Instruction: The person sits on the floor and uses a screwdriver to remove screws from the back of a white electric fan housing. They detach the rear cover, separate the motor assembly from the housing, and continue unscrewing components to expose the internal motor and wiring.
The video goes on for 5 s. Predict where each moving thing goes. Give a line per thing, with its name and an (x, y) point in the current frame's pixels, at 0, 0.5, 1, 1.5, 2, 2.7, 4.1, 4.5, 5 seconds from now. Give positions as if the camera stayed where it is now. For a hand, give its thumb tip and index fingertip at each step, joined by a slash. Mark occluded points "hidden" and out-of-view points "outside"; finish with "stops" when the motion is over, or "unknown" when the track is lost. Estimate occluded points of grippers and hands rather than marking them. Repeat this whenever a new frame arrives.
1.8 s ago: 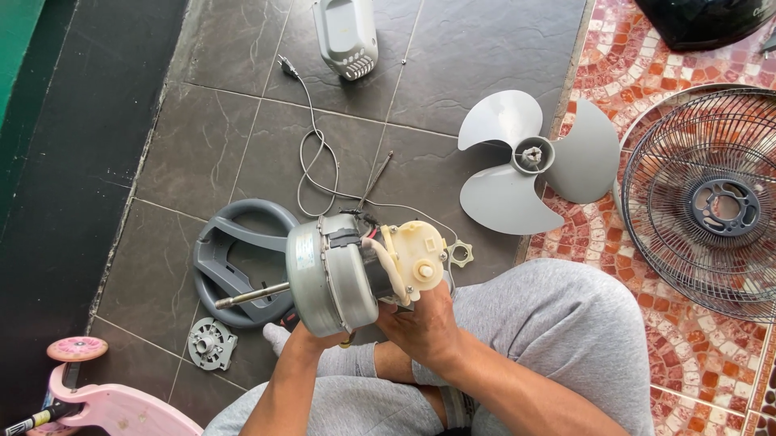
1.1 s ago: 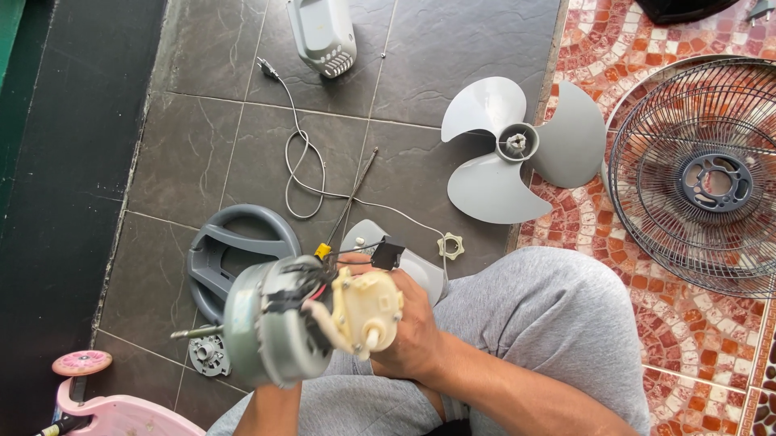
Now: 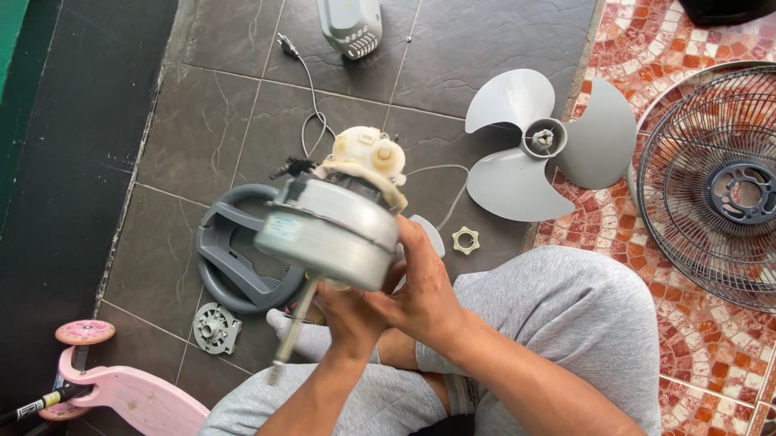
fan motor on white stand: (339, 224) (387, 198) (351, 205) (345, 230) (405, 197) (419, 216) (368, 224) (363, 224) (389, 214)
short yellow and black screwdriver: hidden hidden hidden hidden hidden (340, 342) (329, 323) (334, 315) (338, 297)
left hand: (398, 271)/(379, 251) (393, 263)/(370, 246) (377, 264)/(377, 249) (372, 271)/(373, 264) (364, 298)/(368, 286) (357, 279)/(367, 279) (331, 271)/(347, 271) (333, 263)/(347, 265) (331, 264)/(359, 240)
right hand: (357, 284)/(383, 218) (359, 274)/(368, 248) (364, 272)/(367, 200) (387, 269)/(358, 210) (435, 236)/(416, 173) (451, 248)/(425, 204) (413, 258)/(393, 200) (406, 264)/(383, 203) (426, 246)/(407, 192)

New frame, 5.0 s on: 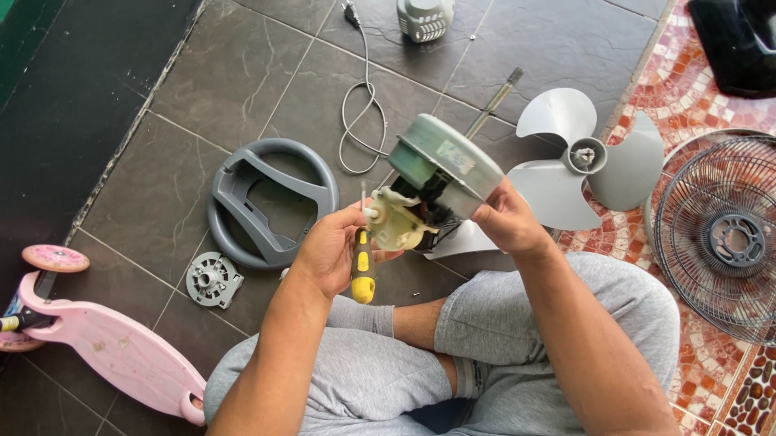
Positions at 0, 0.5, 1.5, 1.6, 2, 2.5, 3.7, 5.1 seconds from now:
fan motor on white stand: (436, 179) (462, 193) (523, 211) (533, 209) (541, 218) (482, 148) (393, 123) (490, 249)
short yellow and black screwdriver: (363, 252) (348, 240) (366, 261) (372, 263) (379, 259) (378, 237) (333, 202) (367, 413)
left hand: (366, 217)/(392, 201) (354, 208)/(361, 186) (372, 243)/(377, 191) (380, 245)/(389, 197) (392, 241)/(407, 204) (393, 226)/(384, 171) (353, 189)/(321, 140) outside/(338, 387)
right hand: (474, 213)/(455, 163) (490, 217)/(470, 186) (519, 207)/(486, 155) (521, 204)/(488, 155) (532, 200)/(499, 156) (505, 172)/(479, 138) (434, 148)/(431, 126) (519, 193)/(488, 203)

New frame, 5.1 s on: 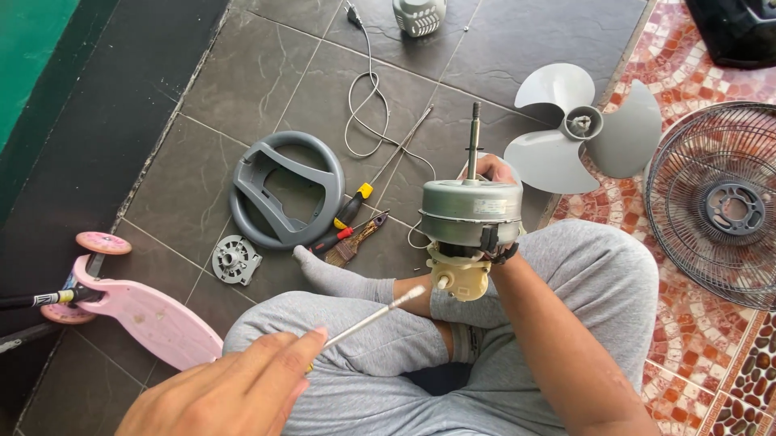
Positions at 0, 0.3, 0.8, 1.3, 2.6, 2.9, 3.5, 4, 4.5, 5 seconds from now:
fan motor on white stand: (470, 225) (456, 224) (462, 228) (458, 231) (462, 232) (474, 230) (472, 232) (461, 228) (460, 227) (451, 227)
short yellow and black screwdriver: (330, 343) (324, 343) (340, 334) (321, 261) (375, 247) stops
red and black screwdriver: (338, 237) (338, 237) (338, 237) (338, 237) (334, 228) (319, 322) (342, 333) (355, 320) (362, 314) (414, 307)
left hand: (295, 388)/(312, 327) (287, 390)/(319, 336) (311, 368)/(340, 318) (306, 297)/(311, 263) (322, 250)/(320, 230) (293, 366)/(303, 304) (311, 388)/(326, 320) (332, 351)/(329, 308) (293, 383)/(329, 299) (376, 331)/(362, 320)
right hand: (491, 170)/(468, 184) (494, 166)/(465, 179) (495, 168)/(465, 184) (492, 170)/(462, 186) (492, 171)/(461, 186) (497, 169)/(459, 184) (500, 172)/(462, 189) (495, 170)/(461, 184) (495, 171)/(459, 183) (493, 170)/(451, 185)

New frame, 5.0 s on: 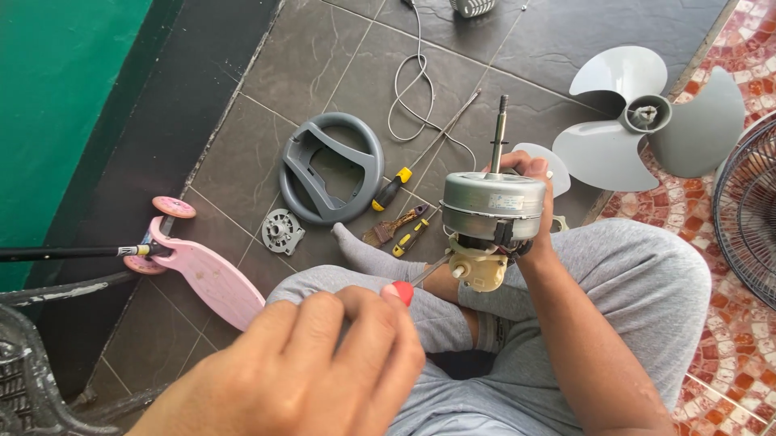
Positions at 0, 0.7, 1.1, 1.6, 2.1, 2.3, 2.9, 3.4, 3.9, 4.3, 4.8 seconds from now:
red and black screwdriver: (398, 294) (401, 290) (410, 299) (405, 302) (395, 294) (408, 293) (401, 290) (401, 284) (388, 290) (391, 278) (372, 285)
left hand: (374, 312)/(360, 300) (371, 310)/(351, 299) (373, 310)/(369, 303) (373, 309)/(364, 287) (359, 330)/(343, 310) (379, 365)/(369, 327) (363, 333)/(352, 319) (366, 324)/(354, 297) (359, 331)/(355, 294) (384, 348)/(364, 288) (353, 337)/(329, 281)
right hand: (544, 158)/(496, 172) (532, 184)/(499, 149) (498, 317)/(553, 151) (464, 271)/(555, 169) (457, 267)/(551, 167) stops

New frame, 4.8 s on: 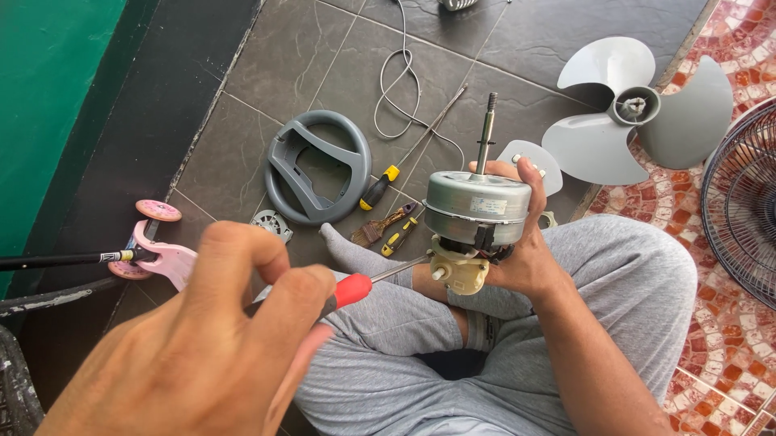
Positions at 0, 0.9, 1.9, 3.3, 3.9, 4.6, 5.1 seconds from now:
fan motor on white stand: (474, 219) (474, 221) (490, 224) (511, 231) (517, 235) stops
red and black screwdriver: (347, 292) (327, 301) (320, 243) (415, 189) (430, 186) (414, 177) (317, 178)
left hand: (328, 346)/(303, 289) (301, 348)/(278, 287) (299, 239)/(295, 242) (419, 198)/(410, 193) (432, 194)/(422, 194) (416, 180)/(405, 176) (331, 183)/(325, 192)
right hand: (444, 266)/(534, 162) (445, 271)/(531, 162) (453, 262)/(514, 173) (556, 173)/(514, 168) (572, 168)/(504, 183) stops

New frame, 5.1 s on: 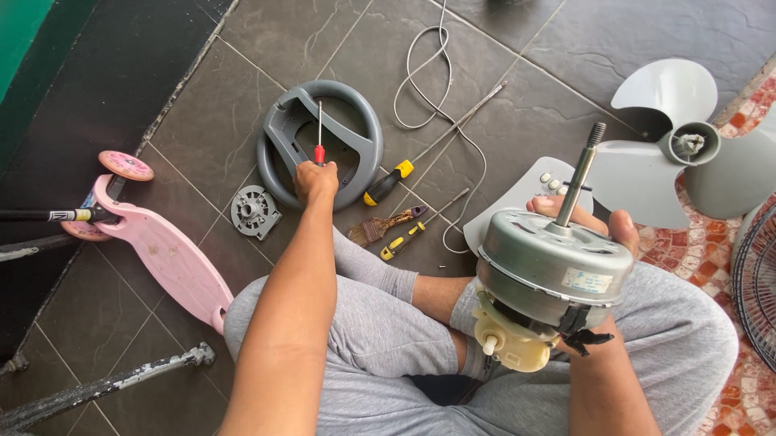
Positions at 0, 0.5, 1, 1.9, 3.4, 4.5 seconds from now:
fan motor on white stand: (548, 276) (539, 277) (524, 264) (520, 256) (515, 253) (514, 250)
red and black screwdriver: (319, 155) (315, 118) (332, 423) (360, 414) (439, 381) (455, 394)
left hand: (333, 163)/(325, 172) (322, 131)/(316, 121) outside/(333, 397) outside/(359, 393) (389, 435)/(380, 410) outside/(385, 429)
right hand: (625, 213)/(547, 211) (600, 244)/(555, 214) (472, 303)/(616, 211) (468, 302)/(614, 207) (473, 336)/(602, 216) (470, 334)/(601, 214)

